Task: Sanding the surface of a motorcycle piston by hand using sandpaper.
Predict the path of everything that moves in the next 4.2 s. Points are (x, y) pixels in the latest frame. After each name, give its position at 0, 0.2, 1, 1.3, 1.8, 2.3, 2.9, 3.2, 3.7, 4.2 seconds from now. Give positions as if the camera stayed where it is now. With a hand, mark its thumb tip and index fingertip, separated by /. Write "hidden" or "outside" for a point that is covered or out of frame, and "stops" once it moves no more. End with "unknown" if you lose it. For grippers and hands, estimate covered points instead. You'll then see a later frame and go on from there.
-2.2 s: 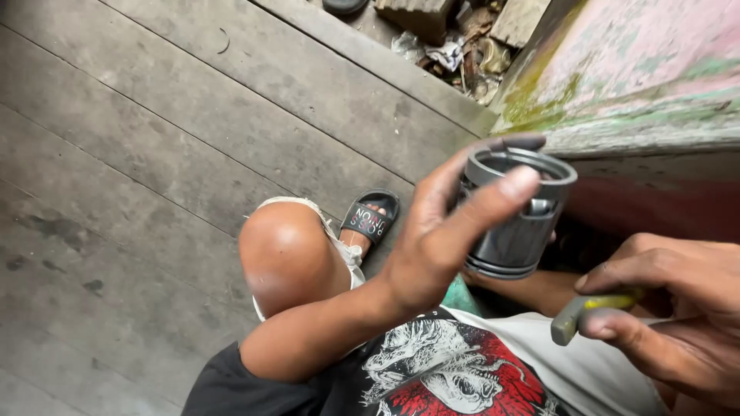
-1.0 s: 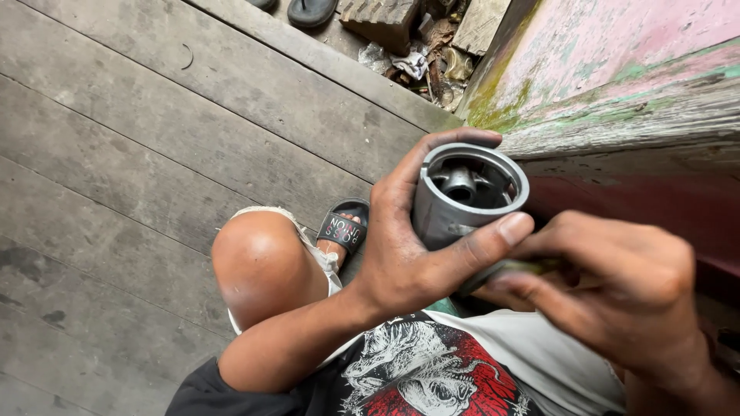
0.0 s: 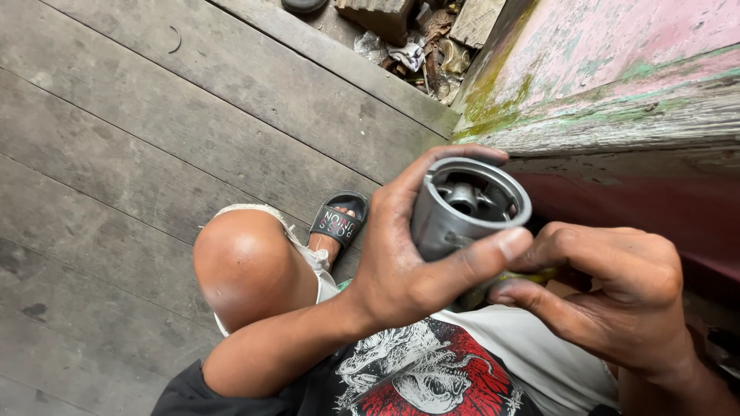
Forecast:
silver motorcycle piston: (467, 220) (477, 225) (451, 182) (472, 203) (481, 191) (480, 192) (473, 187) (472, 183) (474, 188) (467, 184)
yellow sanding stick with sandpaper tip: (543, 275) (548, 279) (569, 246) (567, 221) (574, 213) (570, 217) (563, 230) (564, 223) (565, 228) (545, 240)
left hand: (505, 245)/(502, 157) (519, 257)/(511, 168) (437, 190)/(443, 119) (496, 232)/(498, 174) (515, 234)/(495, 134) (508, 231)/(489, 132) (506, 223)/(476, 126) (490, 206)/(465, 117) (492, 214)/(467, 126) (498, 217)/(461, 131)
right hand: (500, 296)/(526, 282) (498, 305)/(525, 283) (551, 275)/(557, 234) (564, 248)/(557, 224) (570, 237)/(567, 212) (566, 237)/(568, 216) (557, 246)/(557, 224) (558, 236)/(557, 215) (561, 242)/(564, 221) (546, 253)/(547, 232)

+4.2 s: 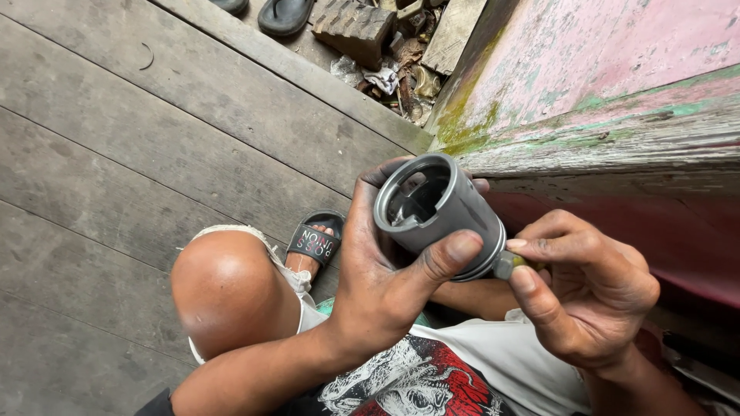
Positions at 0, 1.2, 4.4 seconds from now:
silver motorcycle piston: (441, 216) (447, 221) (322, 252)
yellow sanding stick with sandpaper tip: (517, 263) (536, 237) hidden
left hand: (470, 248)/(434, 164) (478, 273)/(422, 176) (297, 301)/(321, 190)
right hand: (518, 276)/(519, 256) (534, 253)/(534, 237) unknown

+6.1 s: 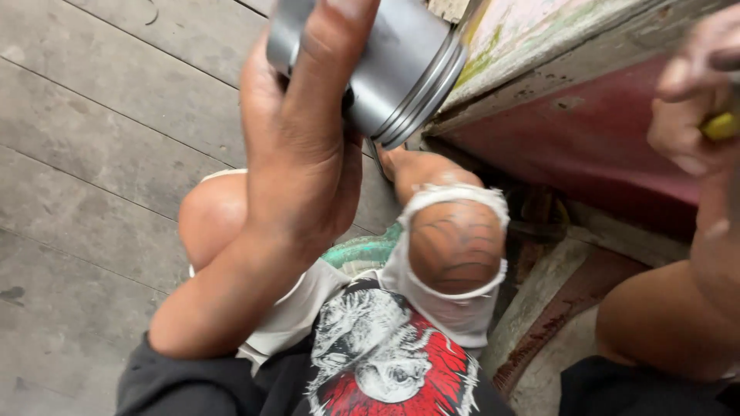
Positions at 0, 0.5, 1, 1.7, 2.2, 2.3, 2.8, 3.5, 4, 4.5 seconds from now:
silver motorcycle piston: (372, 60) (459, 21) (400, 13) (373, 19) (348, 141) (346, 147) (314, 154) (330, 92) (338, 173) (284, 152)
yellow sanding stick with sandpaper tip: (721, 125) (515, 111) (434, 70) (433, 78) (432, 88) (441, 95) (424, 109) (413, 76) (433, 146) (372, 31)
left hand: (345, 17)/(372, 17) outside outside outside (326, 103)/(349, 89) (328, 107)/(357, 95) (279, 88)/(343, 100) (254, 84)/(303, 56) (283, 186)/(350, 114) (313, 194)/(305, 85)
right hand: (732, 120)/(668, 99) (573, 96)/(567, 144) (518, 66)/(522, 99) (492, 42)/(521, 37) (385, 100)/(406, 85) (392, 108)/(416, 96) (393, 154)/(402, 100) (343, 171)/(370, 37) (399, 239)/(389, 54) (361, 102)/(369, 5)

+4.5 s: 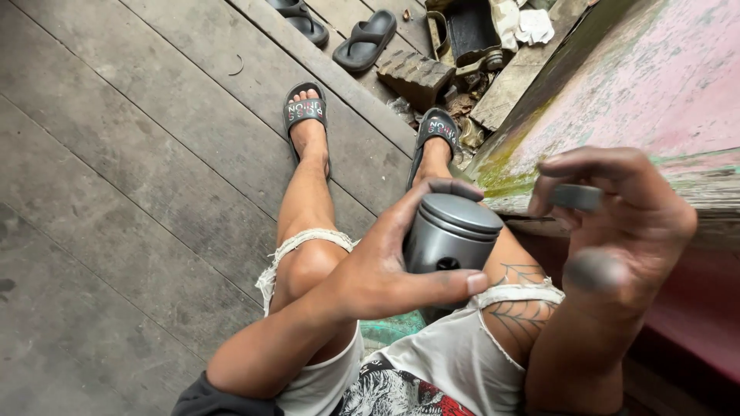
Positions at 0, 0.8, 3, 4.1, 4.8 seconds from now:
silver motorcycle piston: (451, 245) (436, 222) (420, 232) (416, 235) (421, 241)
yellow sanding stick with sandpaper tip: (575, 199) (524, 220) hidden (501, 223) (528, 218)
left hand: (478, 289)/(479, 199) (470, 254)/(435, 168) (445, 260)/(423, 201) (435, 266)/(421, 196) (435, 274)/(427, 197)
right hand: (579, 255)/(553, 167) (465, 254)/(491, 214) unknown

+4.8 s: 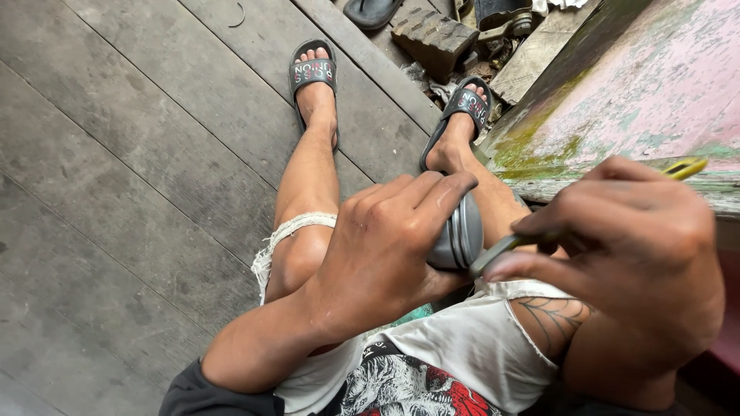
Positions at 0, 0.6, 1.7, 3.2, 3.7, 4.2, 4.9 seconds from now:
silver motorcycle piston: (451, 232) (457, 234) (459, 221) (385, 144) (390, 148) (367, 137) (380, 142)
yellow sanding stick with sandpaper tip: (584, 216) (601, 222) (541, 227) (481, 235) (427, 252) (373, 268) (436, 196)
left hand: (463, 269)/(464, 183) (470, 269)/(472, 183) (462, 276)/(476, 166) (394, 170)/(387, 95) (411, 168)/(404, 102) (392, 155)/(371, 90) (399, 167)/(390, 95)
right hand: (476, 282)/(521, 247) (473, 283)/(529, 255) (459, 283)/(502, 246) (418, 264)/(430, 272) unknown

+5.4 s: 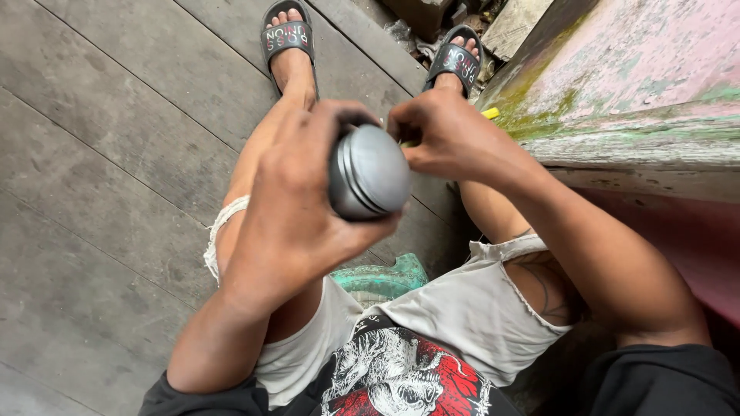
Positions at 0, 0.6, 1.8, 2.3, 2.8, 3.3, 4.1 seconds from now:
silver motorcycle piston: (364, 173) (390, 192) (373, 157) (387, 172) (404, 197) (404, 196) (409, 202)
yellow sanding stick with sandpaper tip: (445, 129) (480, 140) (422, 123) (471, 169) (522, 181) (536, 184) (556, 183)
left hand: (389, 211)/(374, 127) (400, 221)/(389, 164) (396, 186)/(372, 116) (392, 205)/(388, 138) (407, 194)/(412, 135) (408, 209)/(415, 137) (423, 225)/(423, 142)
right hand: (393, 155)/(400, 153) (436, 147)/(453, 148) (406, 71)/(395, 111) (424, 186)/(443, 175) (445, 205)/(492, 182) (447, 208)/(504, 189) (452, 205)/(506, 194)

